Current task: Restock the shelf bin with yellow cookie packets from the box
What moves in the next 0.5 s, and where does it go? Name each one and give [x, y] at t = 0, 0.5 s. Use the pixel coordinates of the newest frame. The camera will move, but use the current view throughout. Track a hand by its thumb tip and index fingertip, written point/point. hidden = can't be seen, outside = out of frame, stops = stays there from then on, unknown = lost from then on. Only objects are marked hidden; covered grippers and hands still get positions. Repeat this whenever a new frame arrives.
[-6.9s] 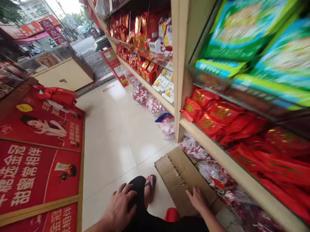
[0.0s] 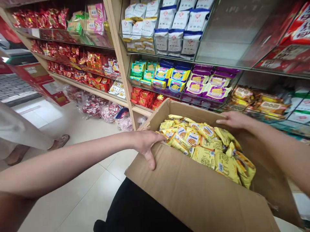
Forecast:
brown cardboard box: [203, 168] [207, 157]
left hand: [154, 170]/[168, 143] [166, 172]/[173, 166]
right hand: [216, 121]/[217, 119] [224, 106]/[225, 105]

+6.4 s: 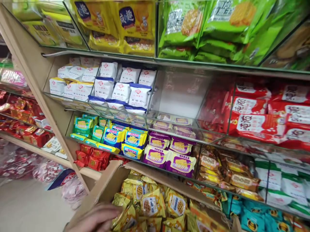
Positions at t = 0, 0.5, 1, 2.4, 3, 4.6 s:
yellow cookie packet: hidden [204, 180] [182, 191] [174, 200] [170, 216] [156, 103]
yellow cookie packet: hidden [168, 190] [166, 180] [161, 185] [151, 204] [134, 173]

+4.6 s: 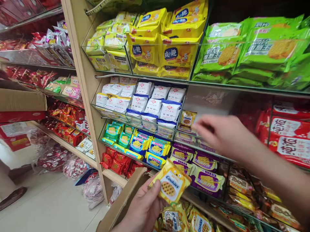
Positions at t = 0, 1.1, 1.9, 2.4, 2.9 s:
brown cardboard box: [162, 213] [163, 198] outside outside outside
yellow cookie packet: [170, 183] hidden [191, 119] stops
yellow cookie packet: hidden hidden [182, 219] [195, 227] hidden
left hand: [161, 183]/[167, 174] [139, 196]/[139, 183] [143, 194]/[142, 184] [179, 226]/[184, 208] unknown

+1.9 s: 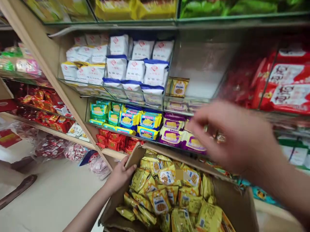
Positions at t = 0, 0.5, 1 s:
brown cardboard box: [174, 197] [180, 204] [180, 204]
yellow cookie packet: [167, 176] [181, 179] hidden
yellow cookie packet: [207, 187] [210, 190] [201, 191]
left hand: [137, 163]/[136, 156] [170, 180]/[174, 167] unknown
right hand: [188, 126]/[192, 128] [204, 212]/[203, 210] [212, 201]/[214, 198]

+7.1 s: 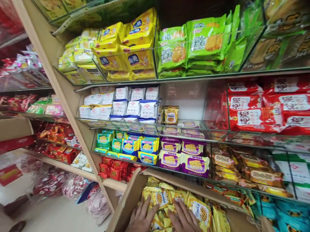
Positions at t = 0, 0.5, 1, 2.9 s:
yellow cookie packet: hidden hidden outside [165, 217]

